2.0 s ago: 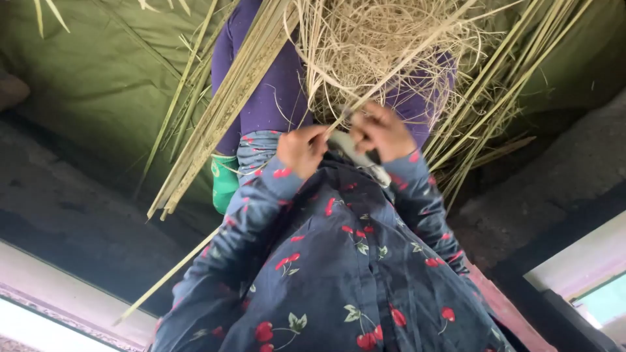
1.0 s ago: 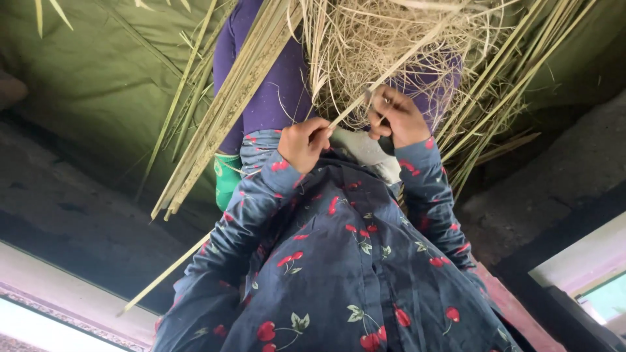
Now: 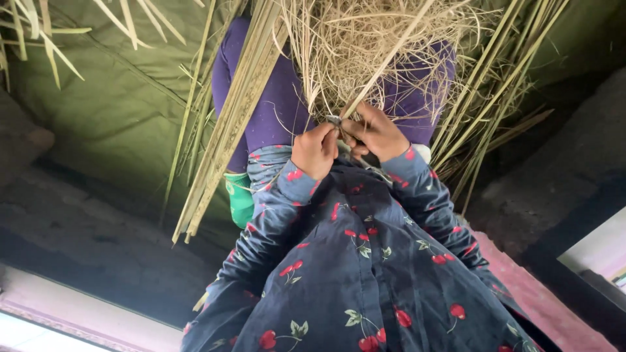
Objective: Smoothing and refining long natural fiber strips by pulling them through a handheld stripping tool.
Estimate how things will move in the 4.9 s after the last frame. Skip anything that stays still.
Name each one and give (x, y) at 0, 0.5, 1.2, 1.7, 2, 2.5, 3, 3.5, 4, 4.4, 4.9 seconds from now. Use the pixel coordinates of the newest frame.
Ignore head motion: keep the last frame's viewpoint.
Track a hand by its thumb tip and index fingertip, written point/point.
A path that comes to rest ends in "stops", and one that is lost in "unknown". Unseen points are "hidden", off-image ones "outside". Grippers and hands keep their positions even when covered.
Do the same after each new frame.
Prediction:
long pale fiber strip: (343, 117) (325, 160) (362, 108) (343, 139) (330, 145) (351, 120) (348, 146) (361, 129) (339, 128) (335, 130) (343, 127)
small black-handled knife: (352, 137) (430, 89) (380, 120) (454, 85) (451, 92) (362, 140) (387, 131) (431, 102) (392, 113) (350, 134) (360, 130)
left hand: (332, 131)/(337, 139) (310, 176)/(316, 177) (353, 125)/(360, 111) (323, 154)/(336, 137) (314, 158)/(320, 147) (340, 131)/(343, 140) (334, 152)/(337, 165) (355, 138)/(357, 141) (330, 122)/(325, 139) (333, 135)/(329, 134) (336, 133)/(338, 129)
right hand: (345, 122)/(338, 114) (431, 70)/(423, 56) (378, 111)/(394, 108) (452, 68)/(462, 44) (457, 68)/(460, 61) (358, 130)/(350, 114) (383, 120)/(376, 107) (428, 83)/(428, 77) (389, 93)/(388, 89) (346, 122)/(345, 117) (358, 120)/(355, 108)

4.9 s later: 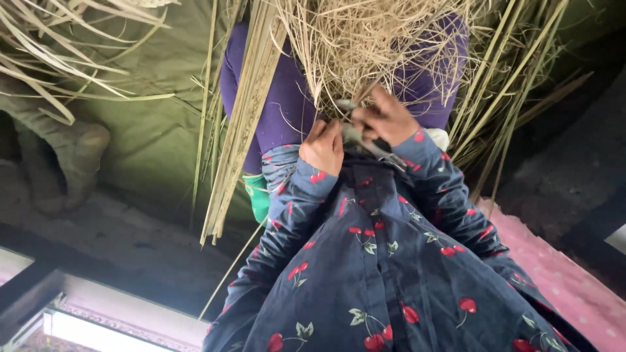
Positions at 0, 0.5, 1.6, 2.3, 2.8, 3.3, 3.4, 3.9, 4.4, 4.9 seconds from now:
long pale fiber strip: (344, 119) (335, 124) (347, 136) (343, 129) (350, 141) (348, 147) (350, 138) (354, 128) (343, 130) (350, 130)
small black-handled knife: (362, 119) (407, 90) (414, 81) (375, 110) (377, 128) (400, 100) (387, 109) (375, 121) (370, 118) (382, 110)
left hand: (338, 126)/(340, 121) (325, 137)/(326, 130) (338, 149)/(339, 141) (335, 137)/(340, 141) (340, 148)/(346, 159) (336, 161)/(347, 165) (341, 147)/(352, 152) (346, 135)/(350, 148) (336, 139)/(343, 135) (345, 136)/(345, 142)
right hand: (358, 110)/(354, 97) (399, 71)/(392, 48) (409, 68)/(411, 61) (373, 103)/(364, 90) (373, 121)/(359, 102) (396, 93)/(393, 79) (379, 102)/(377, 89) (371, 118)/(366, 106) (367, 114)/(351, 91) (372, 93)/(358, 85)

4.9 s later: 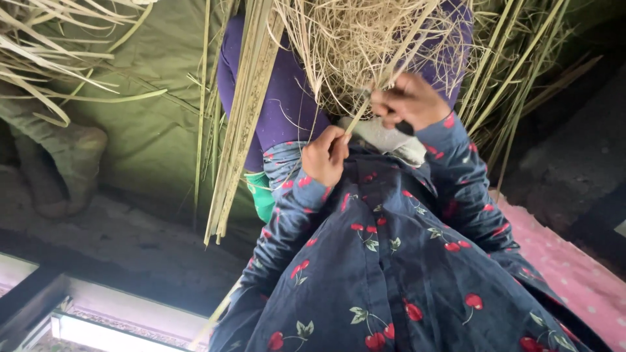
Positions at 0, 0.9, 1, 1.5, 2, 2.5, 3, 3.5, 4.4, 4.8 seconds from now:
long pale fiber strip: (350, 130) (354, 112) (354, 114) (342, 137) (340, 144) (347, 134) (347, 159) (345, 133) (336, 160) (335, 108)
small black-handled knife: (383, 109) (363, 124) (362, 128) (382, 113) (364, 130) (355, 150) (425, 88) (352, 148) (419, 103) (363, 114)
left hand: (345, 136)/(345, 142) (346, 123)/(351, 133) (344, 127)/(348, 131) (335, 151)/(340, 147) (335, 149)/(339, 158) (333, 148)/(340, 158) (335, 170)/(338, 183) (332, 149)/(340, 155) (327, 168)/(332, 181) (332, 114)/(338, 127)
right hand: (372, 91)/(359, 83) (366, 117)/(359, 114) (360, 120)/(353, 111) (375, 103)/(368, 86) (360, 123)/(351, 113) (350, 144)/(335, 135) (423, 79)/(414, 67) (353, 146)/(337, 137) (401, 90)/(394, 105) (354, 100)/(336, 80)

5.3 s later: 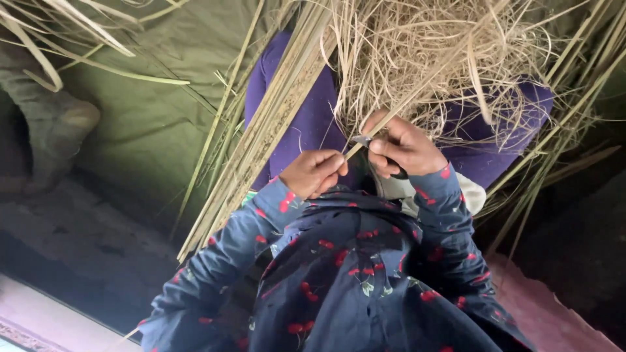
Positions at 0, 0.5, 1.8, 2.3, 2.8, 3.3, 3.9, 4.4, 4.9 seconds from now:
long pale fiber strip: (350, 153) (340, 172) (319, 172) (350, 140) (347, 150) (337, 162) (346, 145) (340, 159) (350, 166)
small black-handled knife: (379, 154) (445, 113) (416, 120) (401, 129) (404, 139) (422, 120) (393, 138) (404, 123) (424, 104)
left hand: (339, 159)/(342, 173) (324, 179)/(328, 195) (307, 182)/(315, 176) (353, 142)/(348, 145) (345, 151)/(339, 162) (329, 168)/(328, 174) (337, 156)/(339, 153) (333, 170)/(334, 168) (343, 174)/(344, 169)
right hand: (377, 143)/(363, 130) (444, 102)/(436, 81) (415, 101)/(409, 91) (401, 105)/(396, 99) (399, 126)/(396, 107) (421, 101)/(419, 80) (392, 122)/(385, 115) (405, 114)/(431, 83) (423, 99)/(434, 78)

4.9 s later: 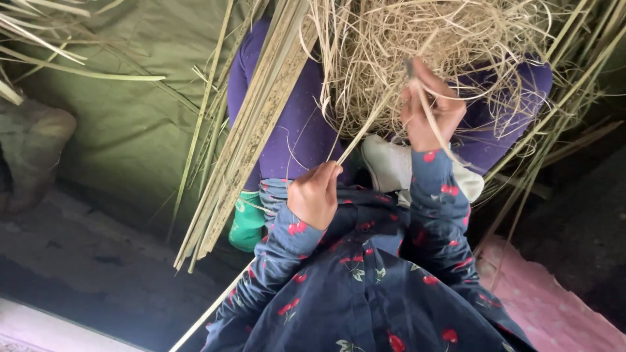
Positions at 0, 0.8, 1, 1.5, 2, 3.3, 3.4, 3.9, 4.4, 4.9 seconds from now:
long pale fiber strip: (340, 161) (333, 162) (328, 147) (334, 156) (330, 161) (335, 168) (332, 168) (325, 161) (325, 179) (310, 174)
small black-handled knife: (412, 90) (394, 143) (386, 165) (418, 118) (399, 125) (393, 138) (389, 137) (339, 168) (399, 127) (389, 123)
left hand: (334, 171)/(335, 166) (339, 163)/(341, 166) (342, 134)/(348, 137) (340, 151)/(345, 154) (328, 162)/(333, 160) (325, 170)/(333, 183) (324, 169)/(331, 183) (318, 163)/(323, 172) (317, 182)/(324, 195) (334, 153)/(342, 155)
right hand: (411, 84)/(420, 62) (384, 120)/(400, 104) (383, 155)/(378, 140) (419, 93)/(408, 90) (397, 109)/(390, 99) (388, 123)/(381, 105) (385, 122)/(379, 105) (337, 160)/(324, 147) (397, 115)/(388, 99) (386, 108)/(381, 95)

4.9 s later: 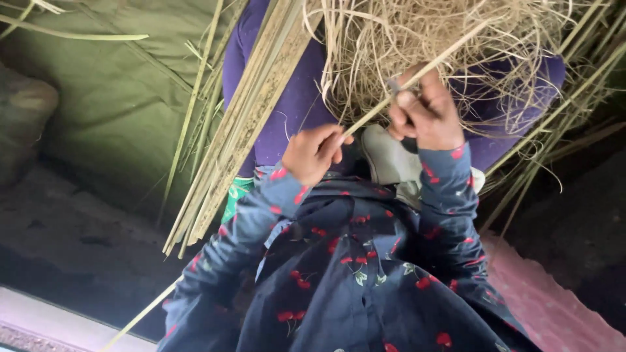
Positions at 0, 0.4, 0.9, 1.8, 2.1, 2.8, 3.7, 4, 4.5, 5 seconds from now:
long pale fiber strip: (313, 161) (321, 161) (313, 177) (306, 190) (304, 195) (301, 205) (308, 189) (289, 197) (305, 178) (294, 193)
small black-handled knife: (403, 112) (386, 136) (419, 116) (423, 121) (413, 147) (439, 119) (398, 137) (476, 102) (363, 146) (470, 111)
left hand: (339, 140)/(347, 144) (360, 127)/(361, 145) (349, 147)/(351, 160) (335, 167)/(340, 180) (328, 168)/(333, 181) (331, 177)/(336, 188) (341, 159)/(345, 168) (324, 170)/(329, 180) (342, 151)/(346, 148) (318, 172)/(327, 174)
right hand: (401, 96)/(397, 81) (385, 121)/(373, 104) (416, 98)/(410, 81) (423, 104)/(418, 88) (414, 124)/(411, 79) (442, 98)/(431, 69) (399, 119)/(394, 100) (496, 61)/(483, 53) (363, 137)/(352, 124) (477, 76)/(477, 62)

